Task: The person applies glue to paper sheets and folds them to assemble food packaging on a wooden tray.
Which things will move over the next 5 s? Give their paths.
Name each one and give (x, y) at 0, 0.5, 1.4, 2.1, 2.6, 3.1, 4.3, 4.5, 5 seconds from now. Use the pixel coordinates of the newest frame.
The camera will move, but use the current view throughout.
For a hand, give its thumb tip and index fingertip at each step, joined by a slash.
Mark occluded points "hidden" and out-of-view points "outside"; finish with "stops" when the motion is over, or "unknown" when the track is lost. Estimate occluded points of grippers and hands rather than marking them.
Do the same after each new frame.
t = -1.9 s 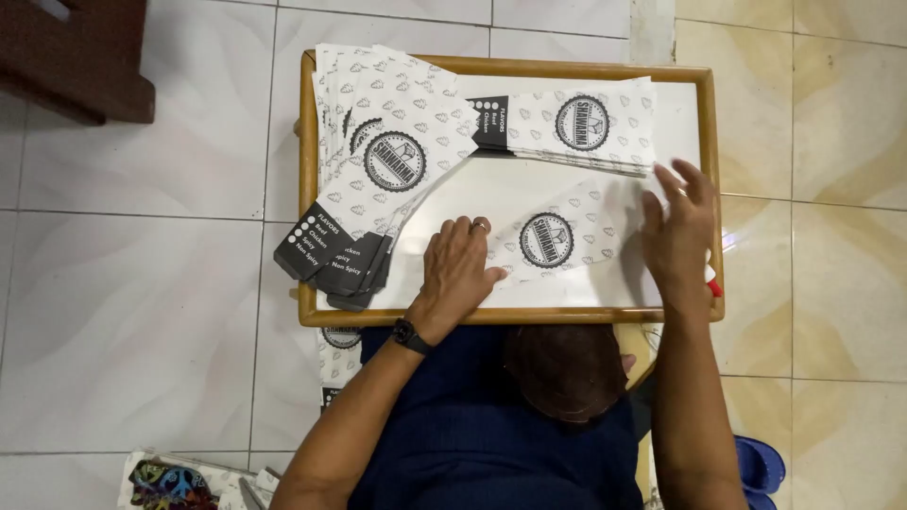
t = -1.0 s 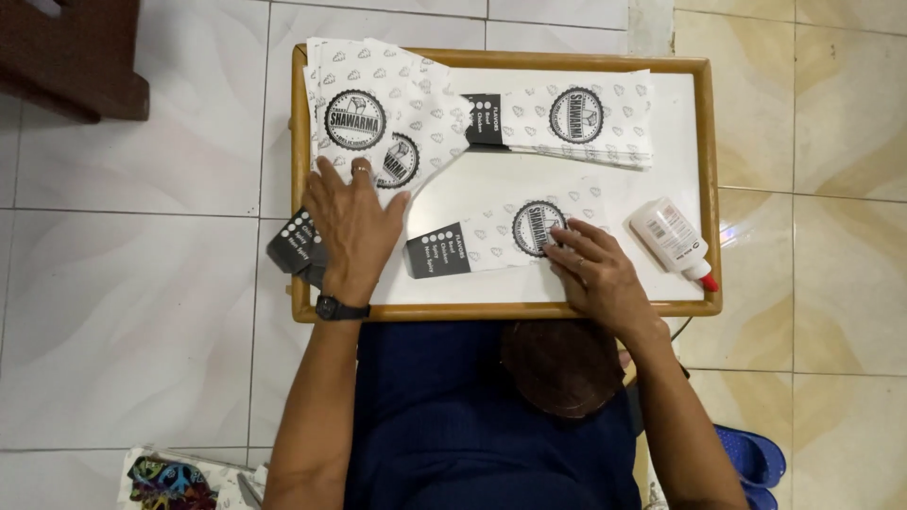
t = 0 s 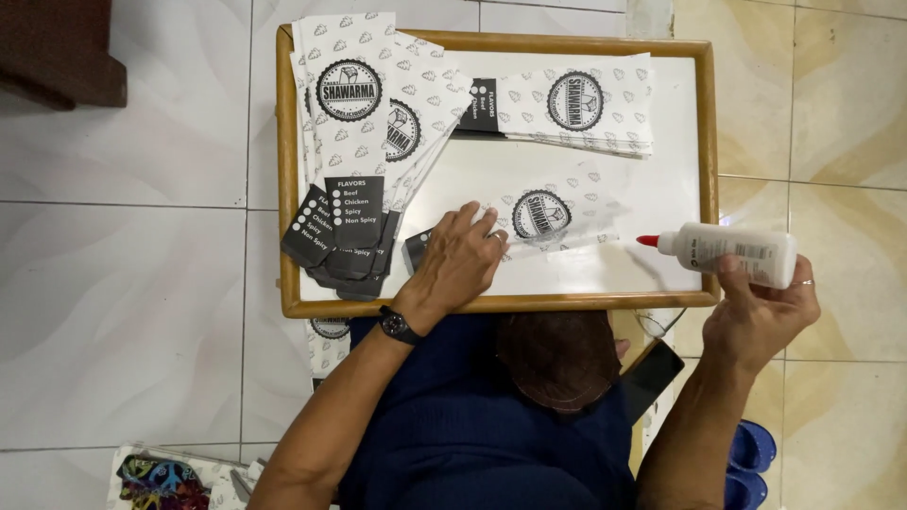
white glue bottle with red tip: (726, 251) (680, 243) (518, 265) (650, 223) (666, 219) stops
printed shawarma paper wrapper: (524, 222) (525, 227) (522, 218) (521, 222) (522, 225) (520, 222) (505, 224) (500, 227) (371, 134)
printed shawarma paper wrapper: (556, 102) (556, 102) (556, 102) (556, 102) (556, 102) (556, 102) (555, 100) (573, 122) (520, 231)
left hand: (501, 245)/(496, 240) (490, 217)/(480, 227) (488, 206)/(485, 212) (504, 229)/(496, 228) (503, 259)/(501, 236) (479, 257)/(498, 231) (483, 265)/(461, 209) (476, 252)/(470, 224) (410, 173)/(367, 144)
right hand: (725, 252)/(758, 258) (678, 242)/(705, 251) (524, 274)/(548, 251) (679, 207)/(674, 207) (499, 314)/(505, 251) (583, 265)/(626, 223) (558, 143)/(551, 115) (589, 153)/(579, 144) (531, 273)/(527, 261)

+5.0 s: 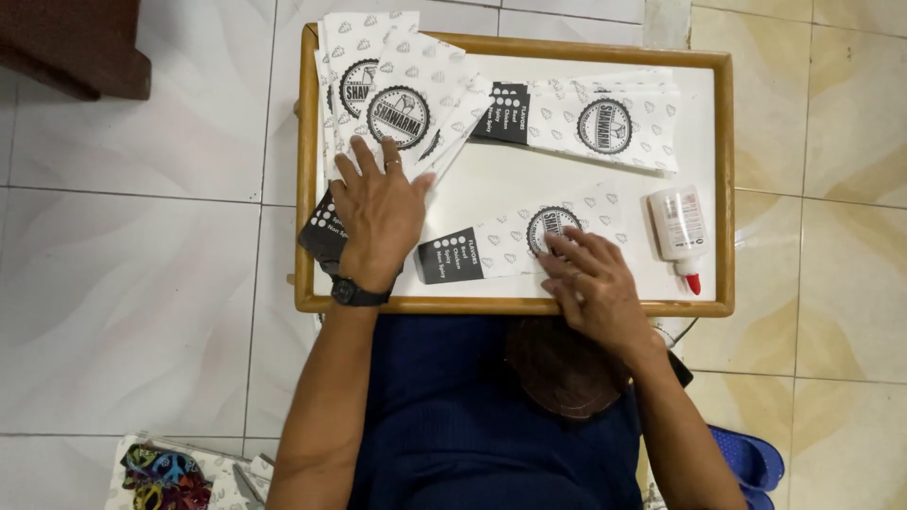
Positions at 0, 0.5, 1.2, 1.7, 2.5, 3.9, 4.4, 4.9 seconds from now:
white glue bottle with red tip: (679, 231) (702, 240) (673, 262) (659, 265) (504, 283) (667, 232) stops
printed shawarma paper wrapper: (533, 238) (535, 239) (536, 239) (537, 238) (538, 236) (534, 235) (535, 234) (520, 212)
left hand: (427, 176)/(386, 145) (509, 272)/(506, 251) (504, 231)/(495, 236) (499, 228)/(494, 234) (503, 223)/(493, 232) (487, 273)/(501, 255) (455, 278)/(473, 258) (468, 247)/(464, 231)
right hand: (542, 280)/(539, 268) (684, 253)/(699, 240) (658, 267)/(691, 262) (637, 270)/(678, 254) (492, 294)/(512, 274) (600, 287)/(629, 236) (597, 282)/(625, 235) (616, 174)/(619, 148)

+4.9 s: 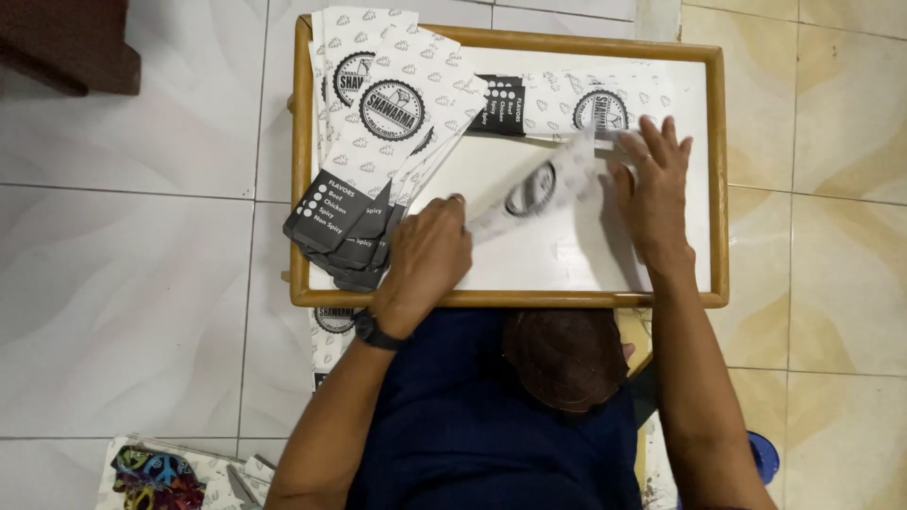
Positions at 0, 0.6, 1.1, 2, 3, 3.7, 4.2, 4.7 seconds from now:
white glue bottle with red tip: (663, 221) (663, 221) (669, 226) (682, 237) (622, 241) (493, 252) (672, 228) (681, 229)
printed shawarma paper wrapper: (516, 201) (373, 136) (377, 130) stops
printed shawarma paper wrapper: (581, 113) (580, 129) (553, 211) (547, 214) stops
left hand: (465, 236)/(460, 220) (400, 207)/(370, 174) (513, 268)/(510, 243) (500, 216)/(491, 229) (495, 205)/(495, 210) (495, 204)/(486, 215) (477, 259)/(518, 240) (504, 275)/(520, 247)
right hand: (611, 164)/(614, 137) (582, 155)/(569, 147) (663, 220)/(661, 194) (671, 238)/(711, 245) (612, 246)/(650, 235) (494, 264)/(518, 240) (685, 219)/(710, 202) (564, 290)/(592, 218)

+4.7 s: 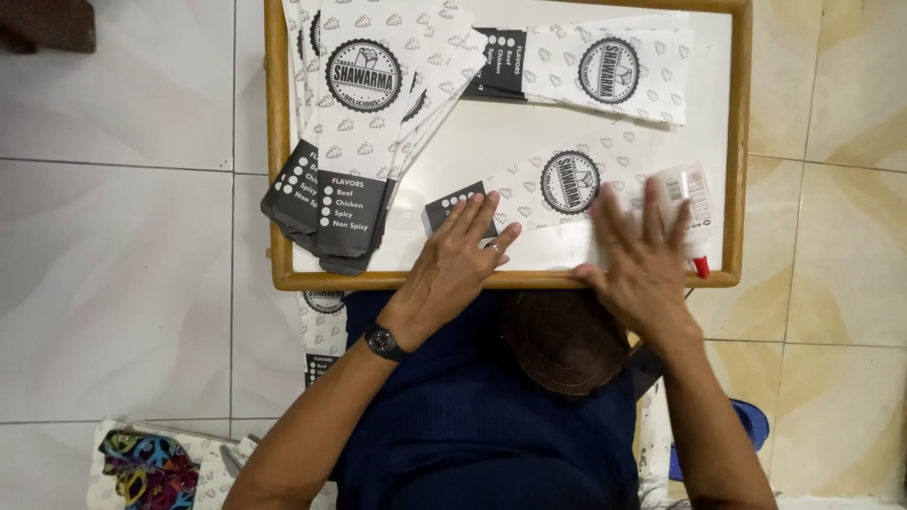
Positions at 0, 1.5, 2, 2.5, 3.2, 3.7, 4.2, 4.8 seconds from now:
white glue bottle with red tip: (687, 213) (687, 213) (687, 213) (726, 210) (728, 217) (747, 216) (686, 223) (529, 240)
printed shawarma paper wrapper: (548, 188) (412, 66) (395, 101) stops
printed shawarma paper wrapper: (587, 69) (588, 66) (567, 193) (561, 198) (559, 195) (560, 193) (562, 191) (563, 183)
left hand: (502, 254)/(520, 223) (353, 147)/(345, 84) (504, 207)/(504, 172) (512, 235)/(505, 212) (498, 189)/(489, 201) (493, 189)/(489, 200) (498, 187)/(493, 190) (499, 178)/(490, 192)
right hand: (567, 269)/(599, 192) (615, 113)/(616, 67) (591, 231)/(573, 205) (699, 212)/(716, 203) (710, 215)/(742, 227) (732, 212)/(762, 222) (675, 223)/(702, 221) (526, 251)/(551, 225)

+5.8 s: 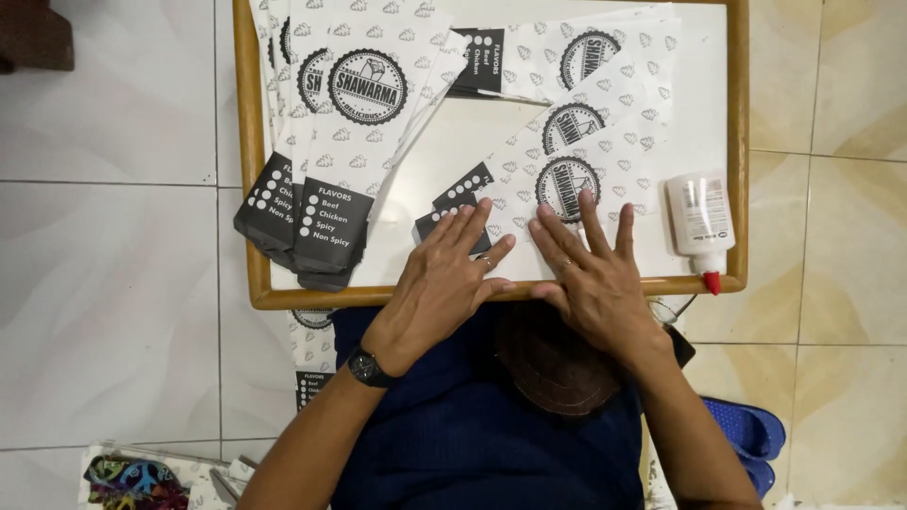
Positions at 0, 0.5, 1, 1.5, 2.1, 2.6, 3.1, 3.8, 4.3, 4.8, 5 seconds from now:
white glue bottle with red tip: (700, 222) (700, 222) (700, 222) (700, 222) (693, 198) (785, 203) (716, 188) (694, 194) (533, 229) (668, 187) (699, 204)
printed shawarma paper wrapper: (547, 197) (556, 199) (557, 200) (405, 54) (358, 90) stops
printed shawarma paper wrapper: (556, 137) (556, 137) (556, 137) (556, 137) (546, 181) (547, 179) (548, 181) (547, 180) (548, 178) (548, 178) (543, 202)
left hand: (509, 285)/(513, 234) (459, 296)/(454, 261) (506, 235)/(483, 191) (344, 117)/(355, 88) (505, 240)/(492, 213) (492, 217)/(483, 223) (485, 196)/(477, 206) (484, 193)/(477, 200) (483, 188)/(479, 192) (496, 243)/(486, 217) (483, 243)/(488, 212)
right hand: (527, 291)/(531, 222) (620, 265)/(643, 196) (630, 260)/(662, 184) (588, 211)/(619, 173) (670, 205)/(702, 170) (771, 205)/(800, 198) (697, 192)/(743, 187) (685, 198)/(724, 187) (528, 241)/(560, 217) (685, 175)/(718, 162) (713, 196)/(744, 164)

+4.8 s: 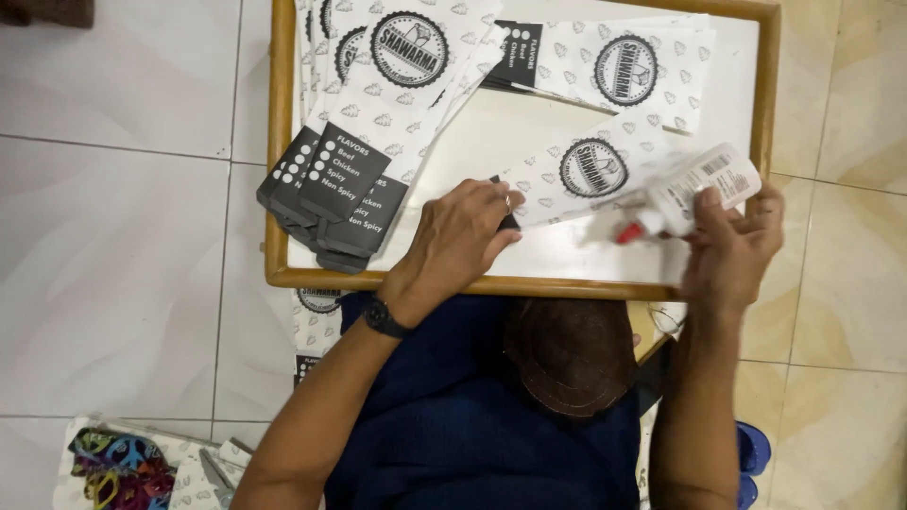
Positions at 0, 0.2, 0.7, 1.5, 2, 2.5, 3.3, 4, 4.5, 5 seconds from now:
white glue bottle with red tip: (694, 193) (720, 214) (723, 212) (723, 212) (723, 212) (723, 212) (723, 212) (723, 212) (723, 212) hidden
printed shawarma paper wrapper: (574, 176) (566, 200) (563, 196) (565, 197) (564, 197) (560, 195) (560, 194) (561, 193) (560, 191) (552, 168)
left hand: (517, 237)/(509, 211) (502, 236)/(510, 205) (466, 217)/(473, 206) (475, 207)/(472, 202) (507, 254)/(506, 212) (503, 251)/(501, 215) (470, 183)/(454, 152) (514, 216)/(450, 145) (511, 210)/(457, 138) (496, 199)/(493, 159)
right hand: (710, 184)/(742, 174) (732, 207)/(764, 178) (610, 257)/(602, 249) (612, 251)/(615, 252) (599, 279)/(599, 252) (556, 224)/(573, 171) (553, 230)/(583, 160) (581, 231)/(660, 158) (621, 312)/(663, 243) (677, 140)/(687, 130)

